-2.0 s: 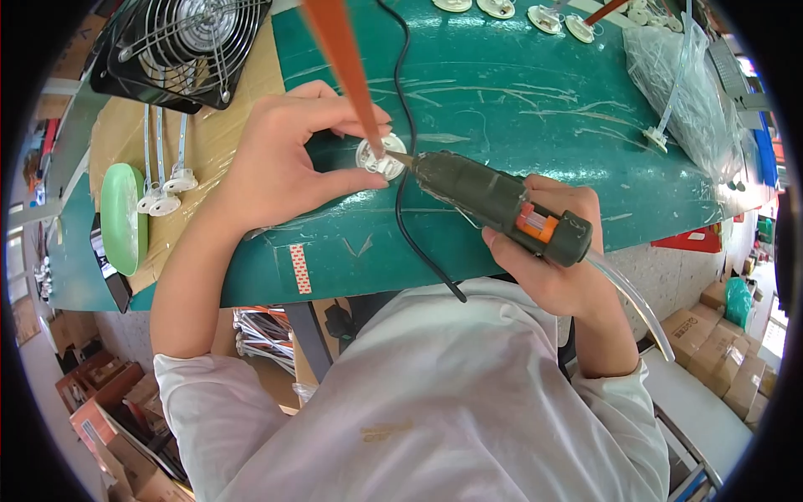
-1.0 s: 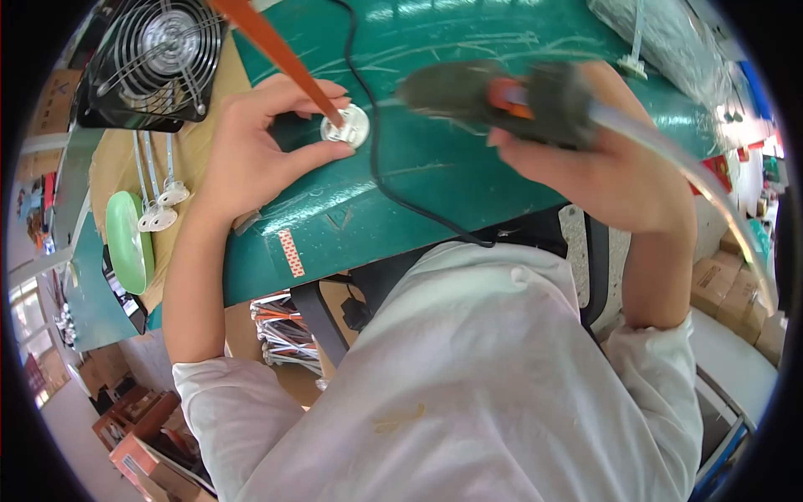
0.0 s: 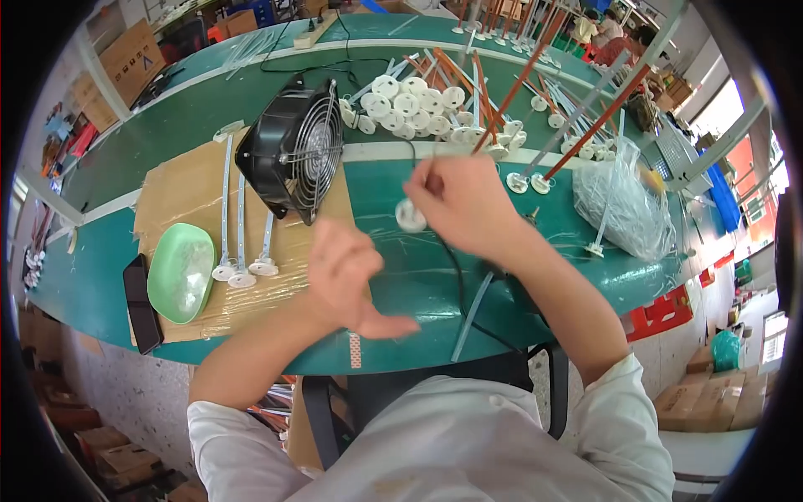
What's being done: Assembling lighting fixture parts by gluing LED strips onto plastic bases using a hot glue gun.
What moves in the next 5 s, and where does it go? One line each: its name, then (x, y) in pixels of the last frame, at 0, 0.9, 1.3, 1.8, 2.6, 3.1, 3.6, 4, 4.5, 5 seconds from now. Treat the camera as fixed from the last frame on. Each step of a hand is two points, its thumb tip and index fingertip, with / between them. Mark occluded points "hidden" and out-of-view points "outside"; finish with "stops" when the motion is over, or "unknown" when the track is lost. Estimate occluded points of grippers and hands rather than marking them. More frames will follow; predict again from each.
orange-backed LED strip on white base: (487, 133) (410, 114) (499, 157) (403, 71) (417, 73) (401, 95) (443, 59) outside outside (407, 71)
left hand: (423, 313)/(384, 256) (426, 290)/(406, 256) (412, 252)/(402, 232) (411, 254)/(403, 239) (413, 257)/(401, 247) (406, 249)/(398, 210) (411, 241)/(391, 232) (416, 255)/(398, 258) (423, 260)/(400, 264) (419, 267)/(400, 267)
right hand: (413, 190)/(420, 190) (404, 158)/(431, 142) (471, 169)/(484, 159) (390, 105)/(401, 102) (398, 140)/(407, 131) (395, 150)/(402, 142) (402, 123)/(408, 122) outside (417, 44)/(420, 47) (399, 133)/(410, 130)

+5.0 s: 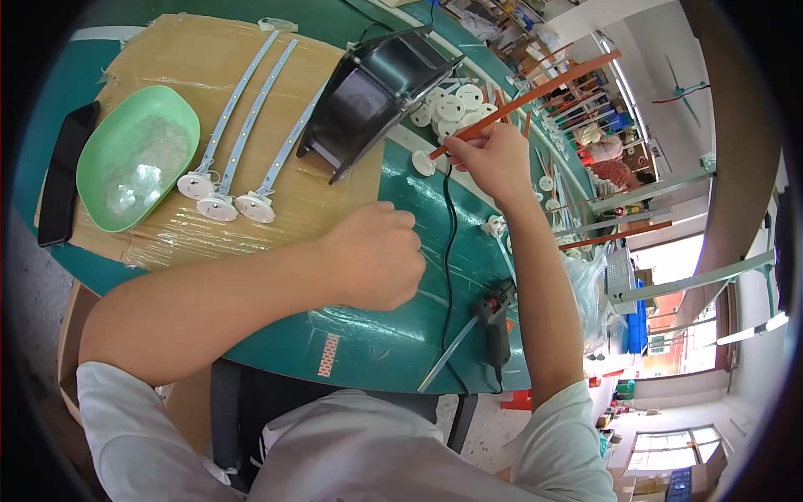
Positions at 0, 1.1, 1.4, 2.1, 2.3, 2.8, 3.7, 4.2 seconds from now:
white LED strip on white base: (508, 261) (508, 261) (508, 261) (556, 214) (554, 159) (529, 132) (475, 78) (475, 78)
left hand: (408, 279)/(388, 271) (410, 277)/(384, 266) (411, 275)/(386, 264) (405, 274)/(379, 261) (407, 275)/(382, 261) (407, 276)/(383, 264) (390, 267)/(370, 260) (426, 246)/(399, 244)
right hand: (451, 142)/(458, 144) (475, 176)/(489, 169) (539, 254)/(539, 242) (507, 205)/(509, 195) (464, 180)/(468, 170) (439, 185)/(446, 176) (573, 321)/(571, 329) (567, 310)/(566, 320)

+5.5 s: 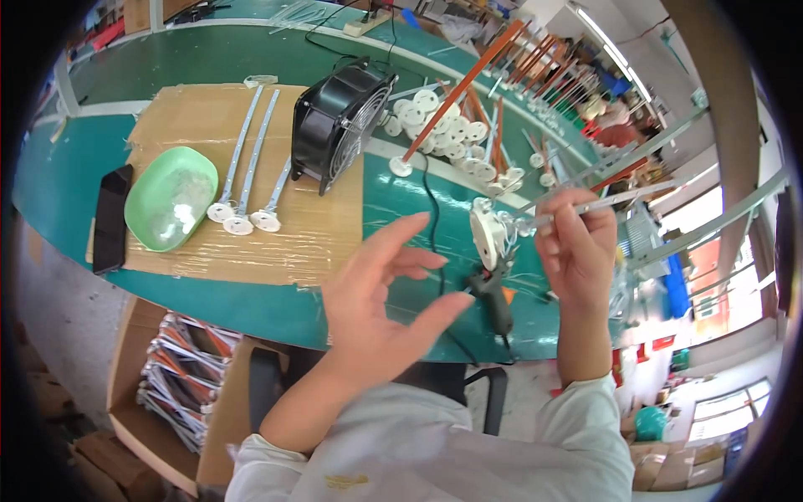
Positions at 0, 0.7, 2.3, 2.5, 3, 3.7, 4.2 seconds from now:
white LED strip on white base: (583, 208) (600, 179) (689, 166) (672, 172) (607, 177) (498, 118) (469, 294)
left hand: (454, 299)/(421, 213) (519, 324)/(481, 265) (652, 289)/(655, 221) (628, 295)/(626, 226) (349, 281)/(346, 280) (357, 308)/(349, 305) (405, 295)/(387, 242)
right hand: (553, 203)/(540, 211) (528, 255)/(524, 223) (686, 196)/(665, 169) (674, 200)/(651, 170) (471, 175)/(473, 162) (430, 178)/(436, 171) (434, 285)/(437, 269)

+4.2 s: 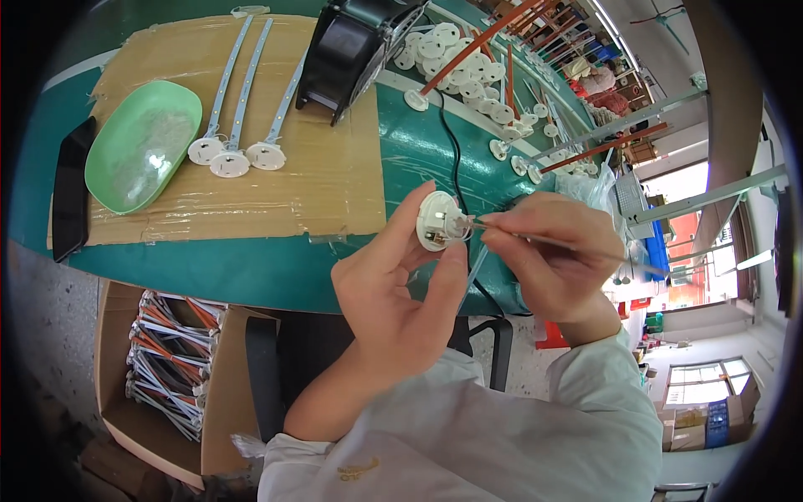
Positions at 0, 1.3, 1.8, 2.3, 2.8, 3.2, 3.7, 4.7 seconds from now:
white LED strip on white base: (546, 241) (540, 77) (500, 52) (498, 54) (502, 61) (514, 63) (478, 42) (478, 42)
left hand: (455, 243)/(433, 179) (401, 237)/(386, 198) (420, 244)/(407, 223) (422, 251)/(410, 233) (419, 249)/(407, 229) (412, 245)/(404, 231) (417, 254)/(408, 236) (350, 261)/(344, 250)
right hand: (493, 231)/(504, 212) (449, 119)/(454, 110) (429, 112)/(436, 103) (433, 118)/(444, 103) (472, 129)/(483, 106) (452, 124)/(465, 99) (502, 149)/(512, 118) (615, 204)/(613, 210)

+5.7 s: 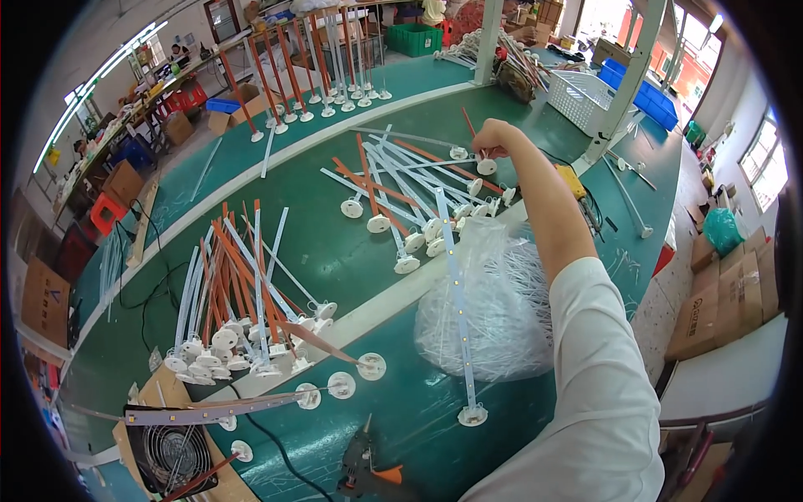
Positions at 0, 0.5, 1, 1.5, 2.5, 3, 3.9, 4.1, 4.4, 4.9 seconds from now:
white LED strip on white base: (412, 138) (406, 137) (428, 99) (492, 43) (696, 206) (641, 396) (554, 493) (541, 491) (509, 409) (512, 329)
left hand: outside outside outside outside (486, 478)/(483, 467) (568, 477)/(583, 441) outside outside (523, 447)/(511, 417) (522, 406)/(514, 380)
right hand: (478, 152)/(486, 154) (448, 146)/(449, 141) (465, 121)/(467, 116) (517, 98)/(517, 92) (656, 262)/(647, 245) (594, 461)/(596, 448) outside outside (517, 439)/(514, 427) (518, 401)/(514, 391)

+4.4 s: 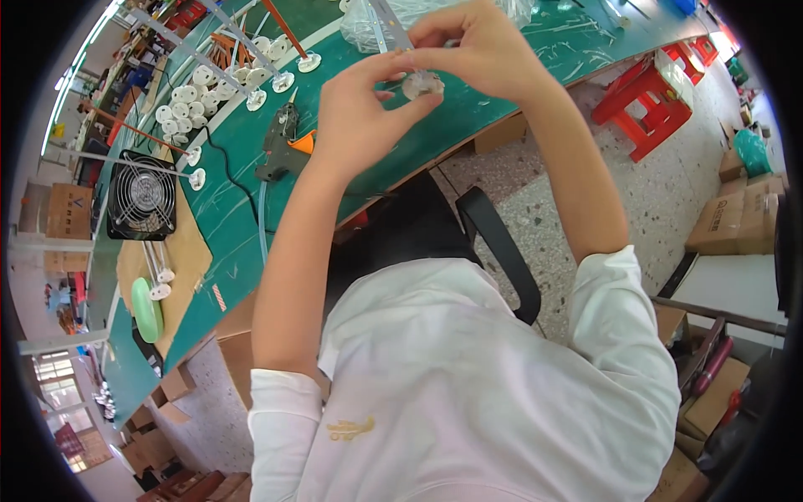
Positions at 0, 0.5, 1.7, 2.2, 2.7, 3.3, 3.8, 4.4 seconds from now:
white LED strip on white base: (397, 31) (414, 1) (452, 41) stops
left hand: (435, 94)/(415, 60) (464, 108)/(449, 76) (469, 99)/(447, 74) stops
right hand: (409, 59)/(408, 53) (449, 85)/(445, 78) (453, 67)/(449, 61) stops

